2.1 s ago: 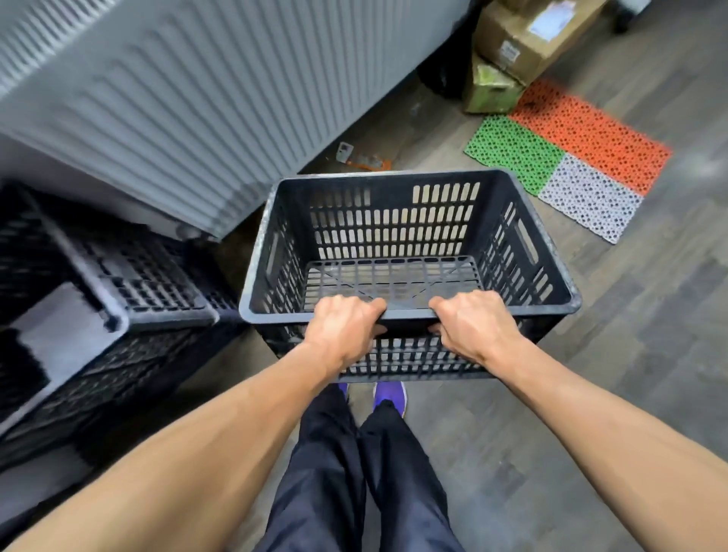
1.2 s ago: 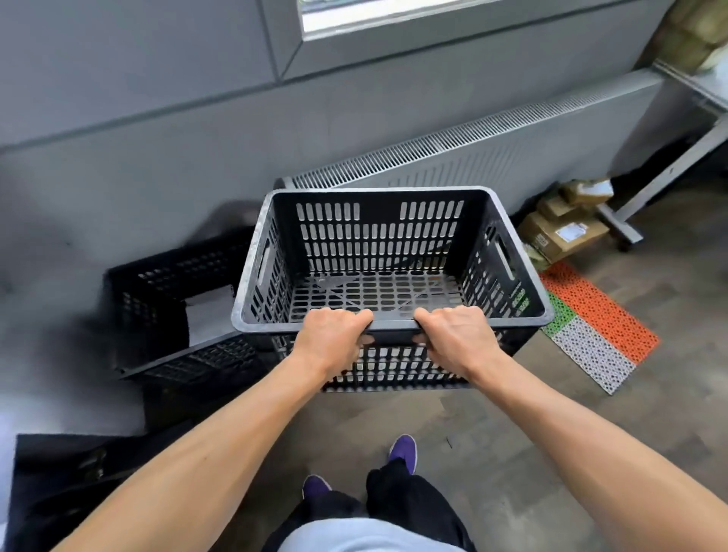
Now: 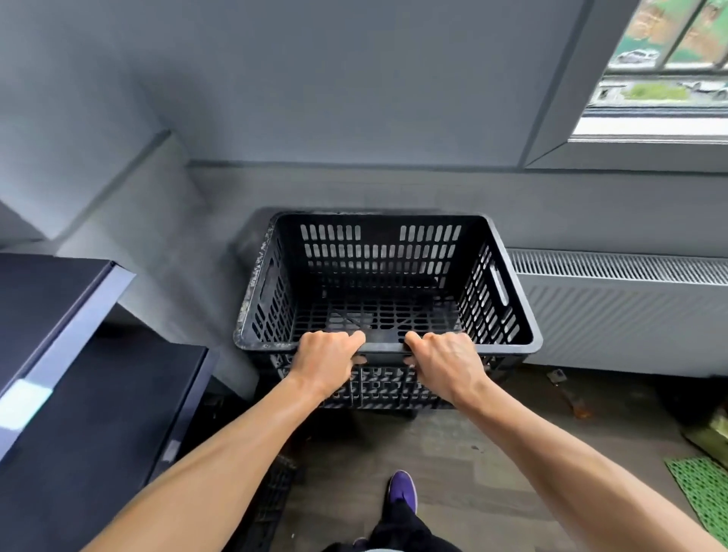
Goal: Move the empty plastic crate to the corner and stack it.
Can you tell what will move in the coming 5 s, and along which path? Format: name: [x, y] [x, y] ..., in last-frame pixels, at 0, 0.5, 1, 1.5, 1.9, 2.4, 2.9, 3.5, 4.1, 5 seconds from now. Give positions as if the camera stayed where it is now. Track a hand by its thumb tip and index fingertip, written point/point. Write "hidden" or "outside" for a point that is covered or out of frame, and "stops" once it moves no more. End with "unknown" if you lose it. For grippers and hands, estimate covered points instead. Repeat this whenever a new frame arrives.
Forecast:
black slotted crate with rounded rim: [384, 305] [369, 274] [357, 259] [354, 266] [351, 266] [344, 267] [346, 267] [351, 261] [354, 272] [350, 264]
left hand: [366, 354]/[351, 345] [351, 322]/[339, 313] [339, 295]/[331, 289] [334, 314]/[325, 309] [332, 311]/[324, 310] [322, 309]/[313, 311] [322, 311]/[306, 312] [303, 303]/[304, 299] [305, 322]/[300, 321] [281, 289]/[279, 288]
right hand: [404, 356]/[416, 345] [390, 317]/[395, 306] [369, 297]/[378, 290] [363, 315]/[375, 308] [386, 318]/[394, 313] [400, 321]/[400, 318] [393, 321]/[401, 318] [399, 313]/[386, 308] [395, 332]/[390, 331] [349, 312]/[366, 311]

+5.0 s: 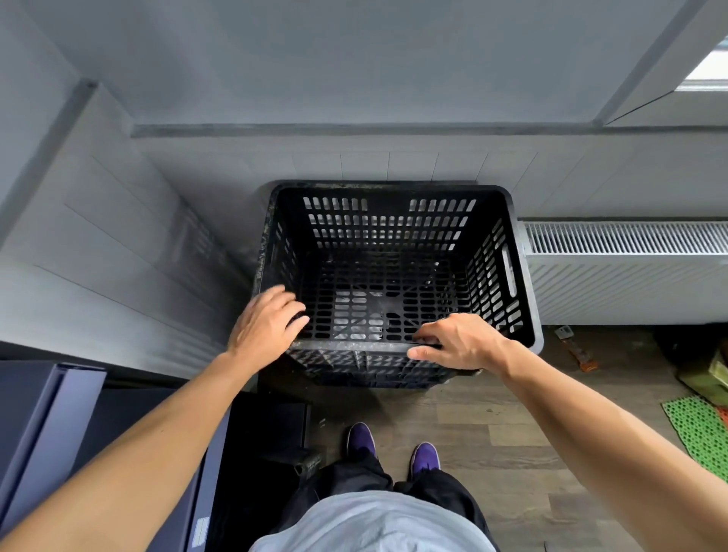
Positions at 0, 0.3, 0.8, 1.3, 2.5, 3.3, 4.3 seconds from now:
black slotted crate with rounded rim: [394, 277] [383, 280] [364, 270] [356, 267] [356, 276] [365, 282] [397, 285]
left hand: [306, 317]/[298, 309] [270, 315]/[249, 288] [257, 299]/[247, 299] [255, 298]/[245, 295] [253, 299]/[241, 295] [271, 309]/[241, 285] [425, 347]/[410, 345]
right hand: [409, 353]/[415, 332] [375, 360]/[376, 345] [378, 338]/[352, 322] [393, 348]/[403, 332] [430, 349]/[441, 344] [454, 360]/[460, 345] [467, 346]/[467, 344]

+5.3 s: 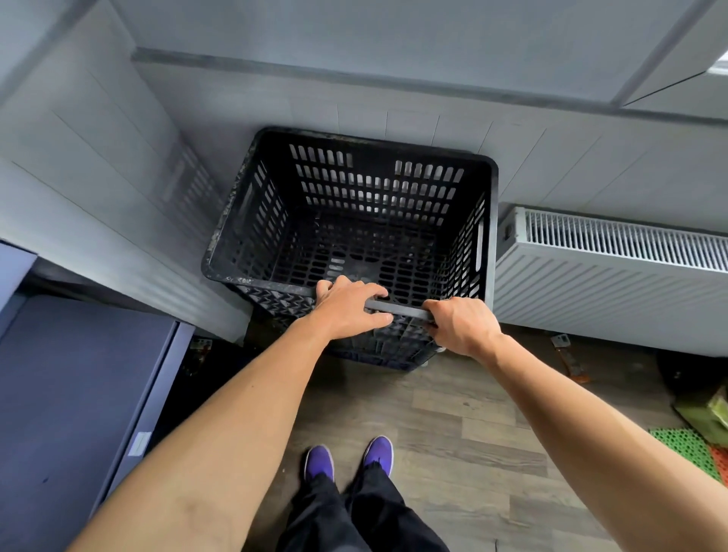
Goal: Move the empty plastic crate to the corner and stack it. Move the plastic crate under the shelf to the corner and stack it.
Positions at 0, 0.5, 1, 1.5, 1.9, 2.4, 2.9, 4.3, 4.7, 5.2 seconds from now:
black slotted crate with rounded rim: [358, 237] [341, 260] [266, 394] stops
black crate with oval emblem: [219, 462] [219, 462] [219, 462] [219, 462] [219, 462] [219, 462] [219, 462] [199, 458] [235, 468] [279, 480]
left hand: [392, 311]/[387, 292] [361, 326]/[364, 298] [246, 486]/[244, 446] outside outside outside outside outside/[213, 542] outside outside
right hand: [428, 323]/[429, 315] [419, 334]/[413, 299] [326, 465]/[311, 424] outside/[213, 521] [260, 526]/[229, 509] [282, 506]/[259, 493] [284, 507]/[267, 494] [254, 484]/[249, 471] [270, 490]/[270, 475] [307, 515]/[320, 490]

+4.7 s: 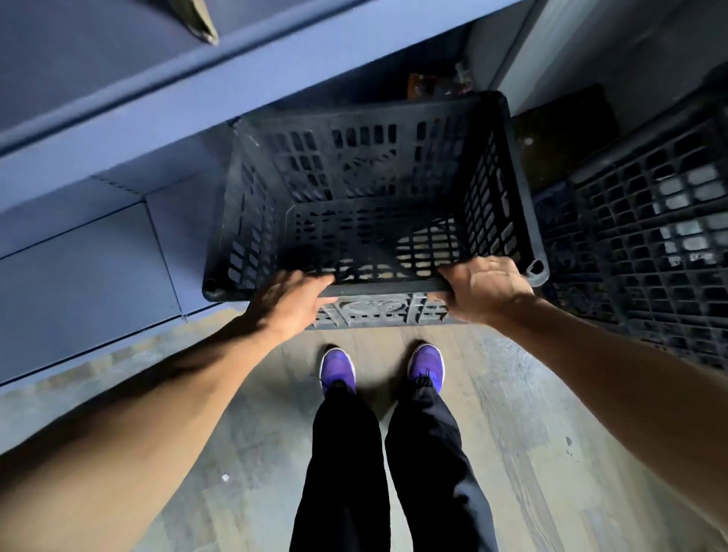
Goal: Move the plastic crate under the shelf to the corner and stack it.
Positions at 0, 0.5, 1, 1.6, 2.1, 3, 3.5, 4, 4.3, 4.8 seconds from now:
black crate with oval emblem: [373, 222] [476, 334] outside hidden hidden hidden hidden hidden hidden hidden
left hand: [322, 294]/[330, 268] [372, 383]/[368, 348] [398, 479]/[417, 420] outside unknown
right hand: [437, 287]/[444, 274] [509, 387]/[529, 376] outside outside unknown

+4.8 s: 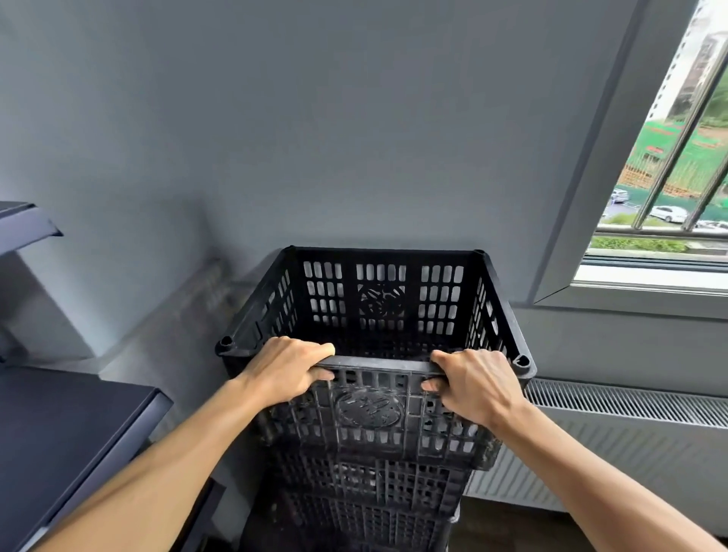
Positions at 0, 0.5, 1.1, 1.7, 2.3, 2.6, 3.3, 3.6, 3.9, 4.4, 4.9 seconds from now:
black crate with oval emblem: [375, 351] [357, 336] [351, 344] stops
left hand: [337, 371]/[322, 359] [323, 355]/[314, 343] [316, 358]/[307, 343] [313, 359]/[308, 349] [316, 359]/[304, 353] [315, 359]/[308, 349] [316, 360]/[302, 355] stops
right hand: [425, 371]/[439, 366] [401, 358]/[422, 352] [395, 370]/[417, 359] [393, 376]/[417, 367] [397, 373]/[419, 368] [395, 375]/[416, 365] [393, 376]/[415, 366] [393, 372]/[413, 364] [395, 373]/[413, 368] [394, 375]/[418, 366] [396, 375]/[421, 369]

